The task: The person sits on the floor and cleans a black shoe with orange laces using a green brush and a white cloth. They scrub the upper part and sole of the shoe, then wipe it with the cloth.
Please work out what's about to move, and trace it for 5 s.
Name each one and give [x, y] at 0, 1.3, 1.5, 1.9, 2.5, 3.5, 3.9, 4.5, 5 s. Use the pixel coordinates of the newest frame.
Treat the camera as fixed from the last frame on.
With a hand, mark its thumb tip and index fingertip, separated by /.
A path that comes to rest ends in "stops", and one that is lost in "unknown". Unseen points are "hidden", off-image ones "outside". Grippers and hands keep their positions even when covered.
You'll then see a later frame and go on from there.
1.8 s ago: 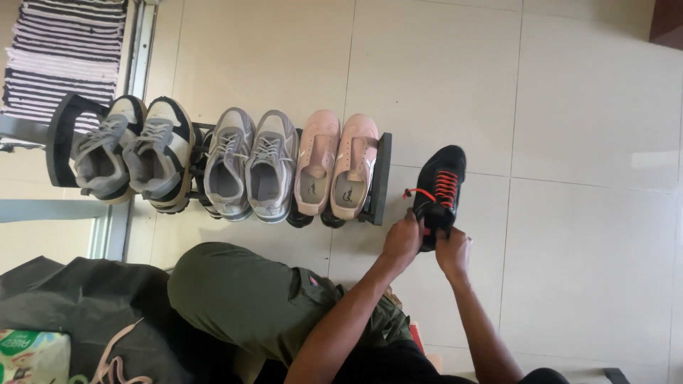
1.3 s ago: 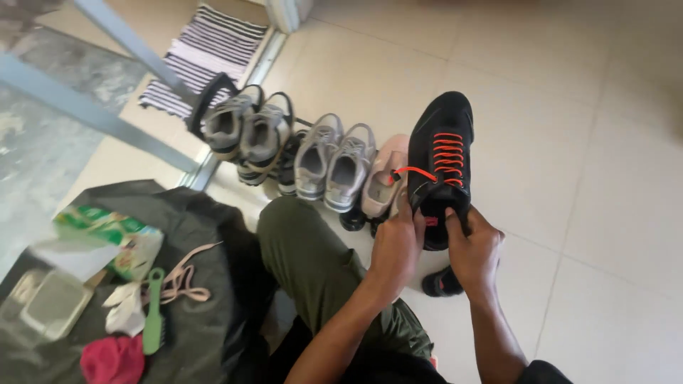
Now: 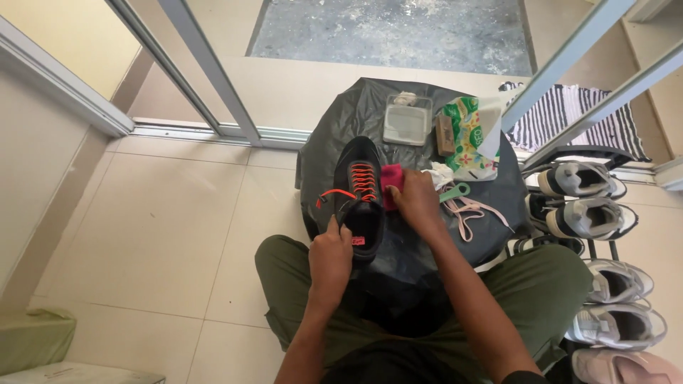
black shoe with orange laces: [359, 198] [322, 209] [320, 210] [322, 195] [319, 187] [312, 195] [310, 197] [313, 187] [305, 184]
green brush: [450, 194] [377, 172] [378, 172] [381, 168] [386, 158] [323, 89] [320, 87] [373, 142] [349, 175]
red cloth: [392, 185] [279, 125] stops
left hand: [342, 228]/[331, 214] [313, 236]/[304, 229] [313, 232]/[300, 228] [358, 216]/[340, 216] [371, 214]/[337, 213] [331, 246]/[319, 224] [331, 238]/[315, 231] [302, 215]/[282, 220] [299, 197]/[291, 210]
right hand: [390, 187]/[400, 173] [389, 152]/[385, 145] [399, 162]/[393, 159] [389, 160]/[385, 159] [405, 153]/[396, 150] [333, 94]/[332, 90] [332, 91]/[328, 84] [387, 143]/[385, 128] [357, 171]/[358, 159]

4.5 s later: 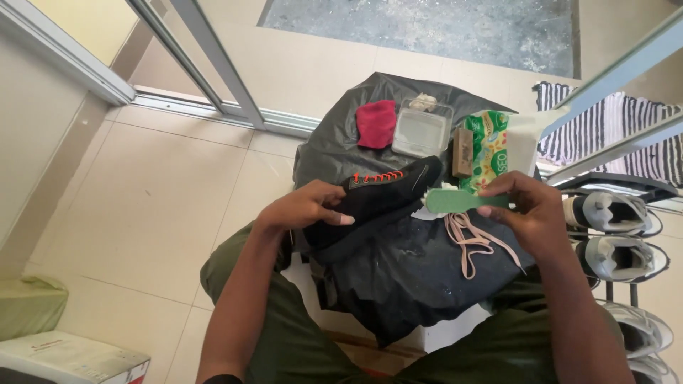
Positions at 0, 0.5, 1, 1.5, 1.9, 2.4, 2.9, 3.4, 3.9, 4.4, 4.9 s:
black shoe with orange laces: [374, 203] [368, 195] stops
green brush: [465, 201] [413, 212] [385, 231] [398, 222] [407, 209] [432, 188] [385, 227] [434, 184] [388, 224] [393, 217] [443, 179]
left hand: [346, 222]/[323, 213] [354, 203]/[338, 210] [354, 201]/[340, 210] [354, 200]/[337, 208] [353, 200]/[336, 208] [354, 203]/[334, 212] stops
right hand: [480, 212]/[489, 196] [424, 215]/[435, 205] [396, 228]/[408, 224] [406, 226]/[420, 226] [418, 210]/[429, 217] [440, 191]/[452, 191] [393, 224]/[408, 229] [449, 180]/[460, 188] [396, 218]/[410, 224] [399, 217]/[415, 222] [457, 178]/[466, 183]

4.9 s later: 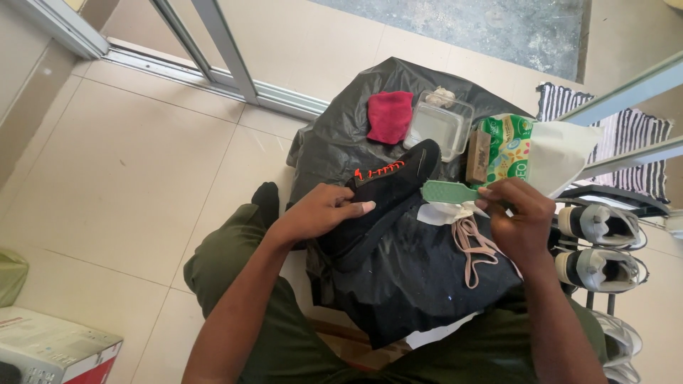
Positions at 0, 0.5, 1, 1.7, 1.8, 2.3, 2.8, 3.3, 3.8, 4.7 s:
green brush: [461, 193] [423, 217] [374, 255] [404, 225] [413, 219] [458, 190] [457, 190] [394, 240] [401, 233] [473, 178]
right hand: [476, 194]/[486, 201] [436, 211]/[447, 219] [386, 242]/[404, 260] [417, 217]/[427, 233] [430, 209]/[437, 225] [471, 191]/[480, 201] [468, 194]/[477, 192] [410, 228]/[419, 242] [423, 226]/[425, 242] [490, 191]/[495, 183]

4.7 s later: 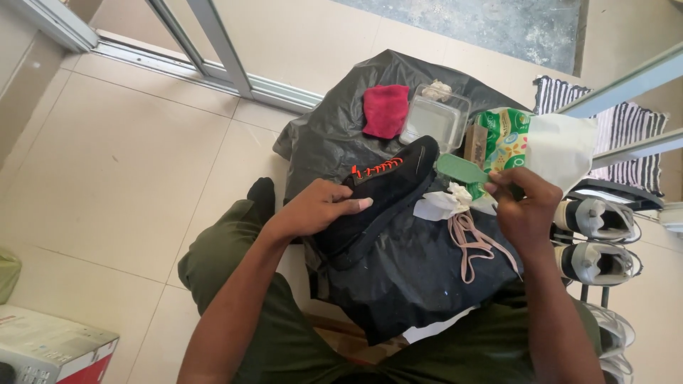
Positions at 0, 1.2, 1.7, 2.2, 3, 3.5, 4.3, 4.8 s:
green brush: [473, 174] [464, 176] [443, 201] [406, 225] [413, 215] [454, 189] [387, 239] [358, 262]
right hand: [489, 187]/[494, 179] [474, 187]/[478, 178] [454, 200]/[463, 206] [413, 221]/[427, 234] [421, 215]/[435, 227] [466, 187]/[474, 202] [396, 231]/[414, 249] [372, 249]/[382, 269]

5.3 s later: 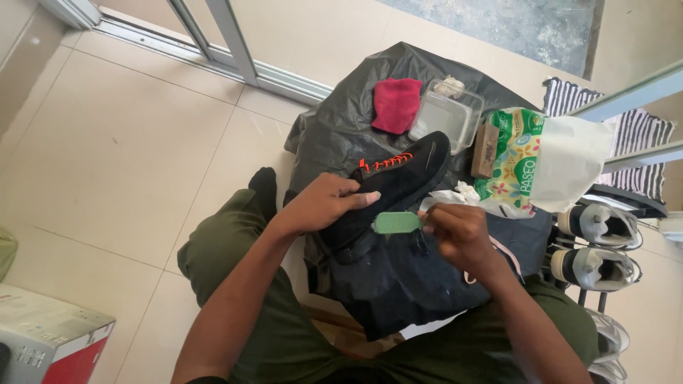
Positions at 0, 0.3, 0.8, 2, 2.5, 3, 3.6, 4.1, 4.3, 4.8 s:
green brush: [412, 222] [425, 214] [362, 258] [445, 201] [374, 254] [365, 255] [411, 223] [449, 199] [466, 188] [476, 171]
right hand: [426, 219]/[434, 236] [446, 207]/[447, 228] [381, 251]/[383, 268] [463, 195]/[469, 214] [396, 247]/[402, 266] [393, 250]/[383, 261] [428, 214]/[432, 234] [461, 195]/[470, 213] [478, 186]/[485, 204] [481, 182]/[488, 181]

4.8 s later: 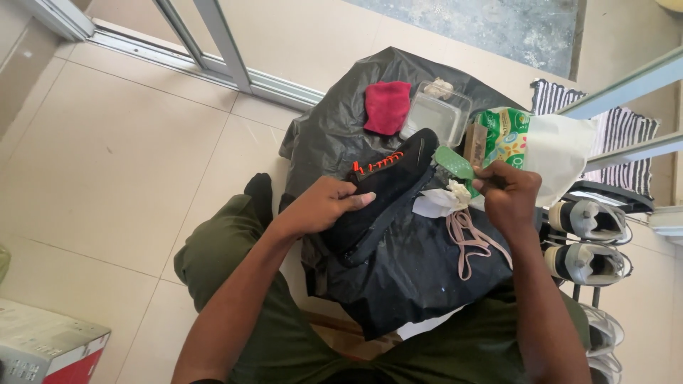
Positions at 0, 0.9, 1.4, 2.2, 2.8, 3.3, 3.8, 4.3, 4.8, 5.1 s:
green brush: [465, 171] [468, 115] [454, 122] [484, 150] [465, 167] [463, 183] [464, 180] [468, 172] [440, 203] [453, 190]
left hand: [365, 201]/[342, 217] [358, 209]/[336, 223] [358, 204]/[334, 220] [356, 188]/[337, 197] [358, 190]/[336, 201] [357, 190]/[338, 197] [359, 192]/[336, 206] stops
right hand: [470, 181]/[477, 180] [469, 130]/[476, 124] [459, 132]/[462, 132] [488, 160]/[496, 148] [468, 175]/[475, 173] [468, 187]/[475, 186] [468, 183]/[476, 182] [471, 179]/[477, 179] [448, 213]/[457, 214] [461, 195]/[470, 194]

